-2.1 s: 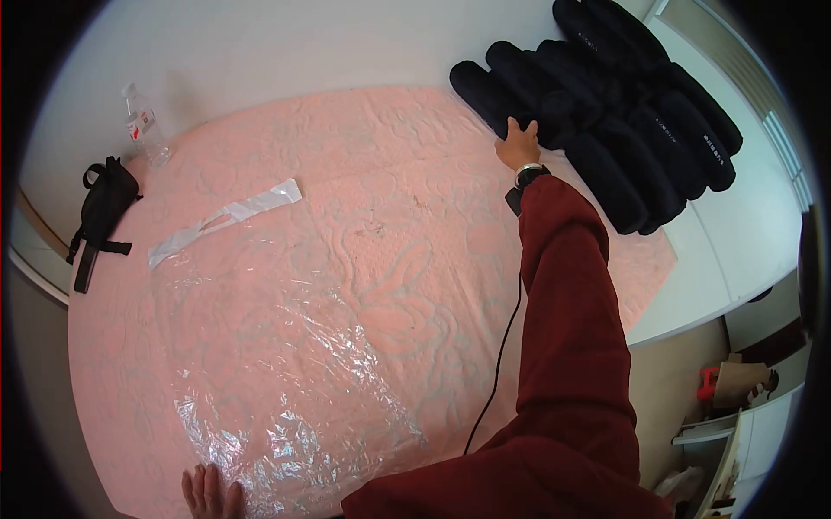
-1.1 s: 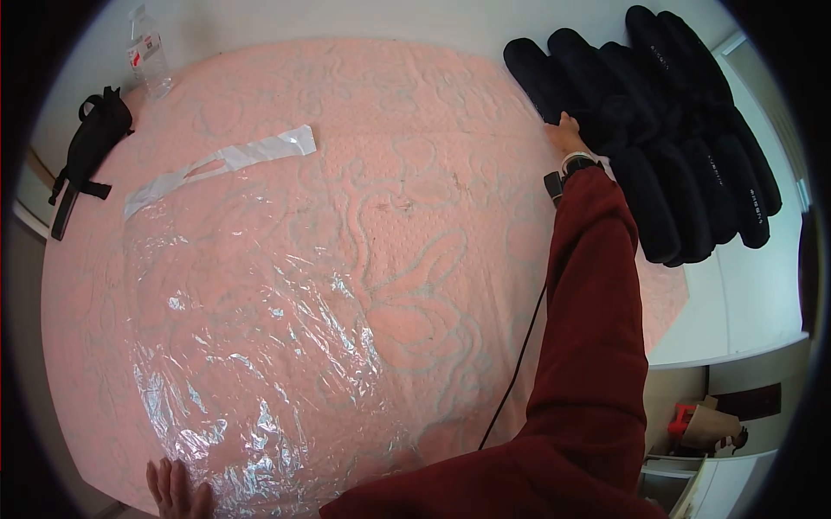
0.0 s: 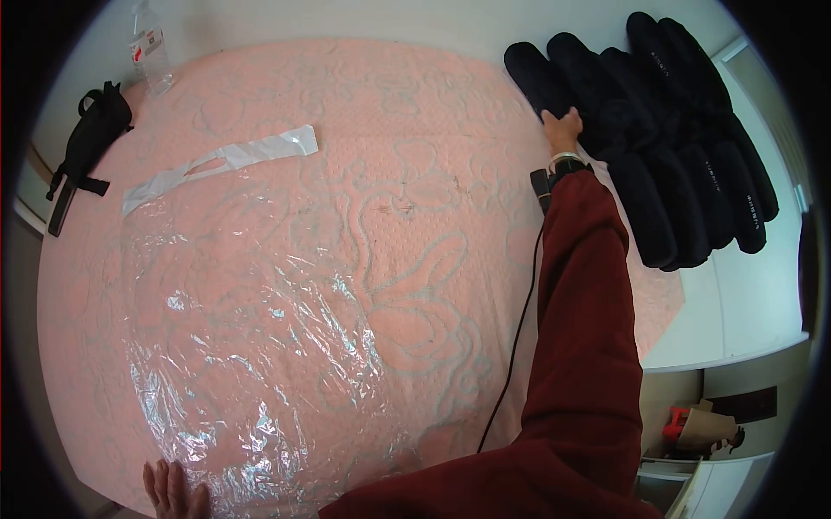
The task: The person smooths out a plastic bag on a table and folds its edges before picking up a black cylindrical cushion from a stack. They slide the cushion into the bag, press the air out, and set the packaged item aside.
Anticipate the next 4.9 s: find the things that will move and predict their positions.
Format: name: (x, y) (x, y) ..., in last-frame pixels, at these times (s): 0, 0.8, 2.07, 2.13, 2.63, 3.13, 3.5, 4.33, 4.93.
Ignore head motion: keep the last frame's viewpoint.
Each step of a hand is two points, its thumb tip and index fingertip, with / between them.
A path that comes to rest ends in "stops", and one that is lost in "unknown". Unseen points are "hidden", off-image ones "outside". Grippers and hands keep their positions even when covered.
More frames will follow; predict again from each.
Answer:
clear plastic bag with white handle strip: hidden (249, 354) (258, 326) (257, 323) (244, 301) (238, 300) (257, 310) (227, 412) (201, 455)
black cylindrical cushion: (582, 77) (582, 77) (582, 77) (582, 77) (580, 70) (583, 74) (592, 84) (453, 351) (431, 481)
black cylindrical cushion: (630, 90) (630, 90) (630, 90) (630, 90) (630, 90) (625, 91) (627, 88) (557, 307) (560, 336)
right hand: (545, 112)/(570, 108) (561, 144)/(566, 149) (581, 139)/(612, 158) (586, 130)/(620, 150) (572, 120)/(589, 93) (579, 124)/(581, 122) (579, 125)/(584, 124) (555, 423)/(563, 414) outside

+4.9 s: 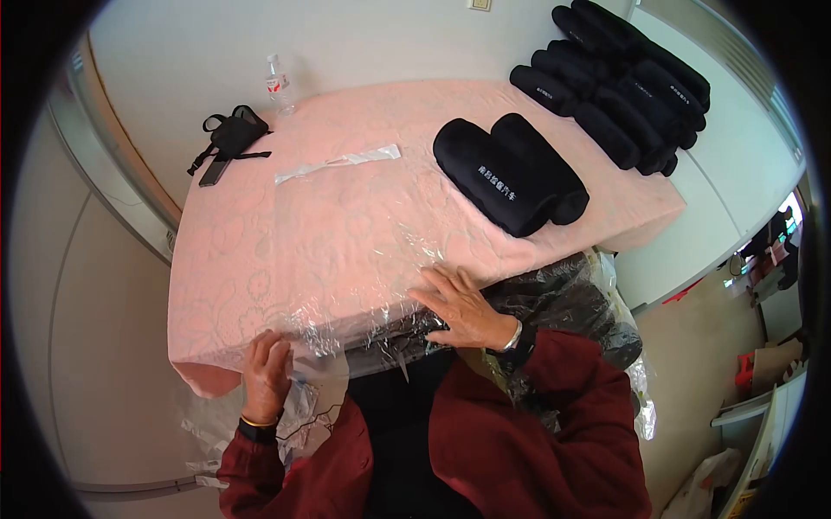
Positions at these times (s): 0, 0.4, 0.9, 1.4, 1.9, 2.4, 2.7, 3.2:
clear plastic bag with white handle strip: (357, 253) (354, 232) (374, 228) (376, 234) (364, 186) stops
black cylindrical cushion: (488, 178) (488, 167) (498, 177) (489, 157) (332, 212) (376, 274) (385, 266) (374, 269)
left hand: (285, 354)/(285, 347) (291, 334)/(295, 319) (354, 335)/(365, 315) (340, 355)/(319, 308) (314, 319)/(300, 288) (305, 317)/(291, 271) (375, 322)/(350, 254) (359, 329)/(325, 255)
right hand: (432, 331)/(418, 292) (478, 233)/(483, 191) (511, 222)/(535, 177) (519, 200)/(515, 182) (405, 349)/(387, 285) (391, 265)/(399, 222) (361, 253)/(371, 220) (385, 241)/(388, 217)

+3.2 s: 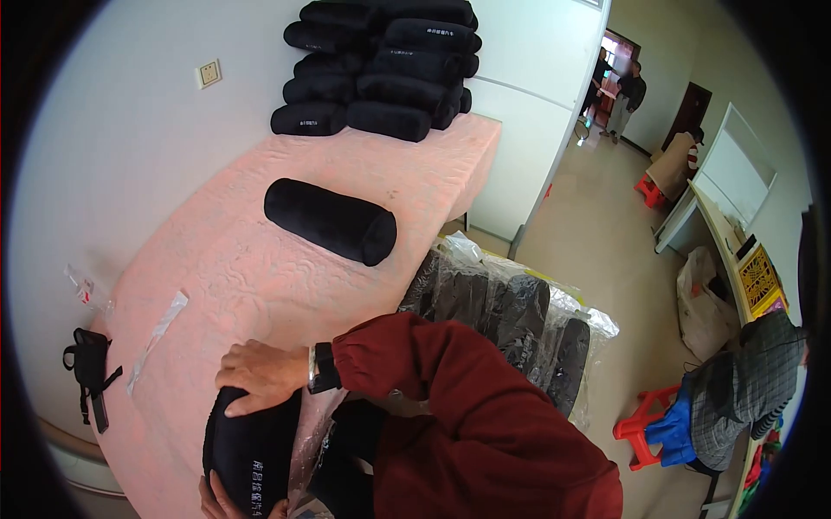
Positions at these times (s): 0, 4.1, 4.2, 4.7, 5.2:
clear plastic bag with white handle strip: (188, 376) hidden (236, 406) (225, 413) (215, 450)
black cylindrical cushion: (252, 448) hidden (172, 455) (194, 501) (187, 505)

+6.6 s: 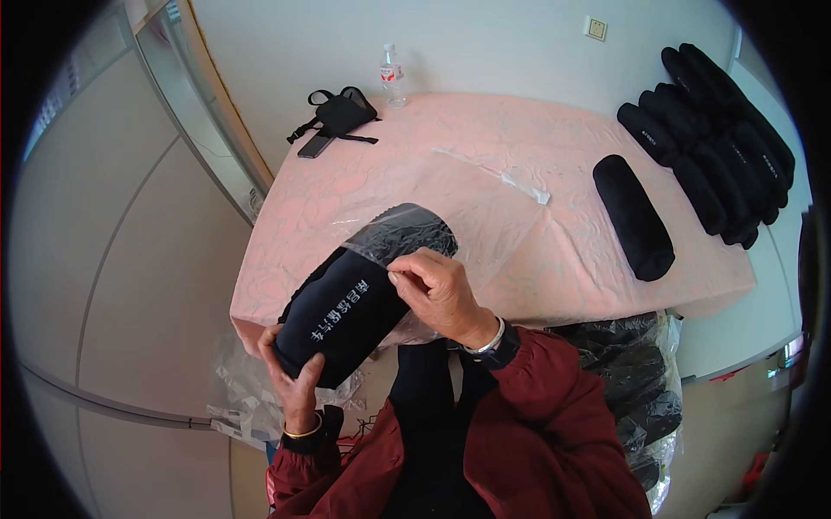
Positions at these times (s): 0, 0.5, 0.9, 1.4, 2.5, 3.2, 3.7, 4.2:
clear plastic bag with white handle strip: (448, 227) (450, 255) (470, 264) (467, 277) (473, 282) (450, 268) (488, 243) (473, 247)
black cylindrical cushion: (364, 293) (421, 249) (449, 261) (463, 262) (471, 261) (455, 253) (482, 245) (468, 248)
left hand: (317, 357)/(278, 326) (381, 313)/(341, 281) (400, 309)/(367, 271) (418, 306)/(390, 258) (347, 313)/(333, 283) (544, 349)/(561, 296) (440, 298)/(410, 220) (409, 314)/(399, 230)
right hand: (396, 274)/(395, 268) (362, 349)/(358, 343) (355, 365)/(353, 355) (467, 258)/(475, 220) (438, 242)/(463, 224) (475, 243)/(482, 212) (471, 278)/(477, 218) (468, 284)/(470, 217)

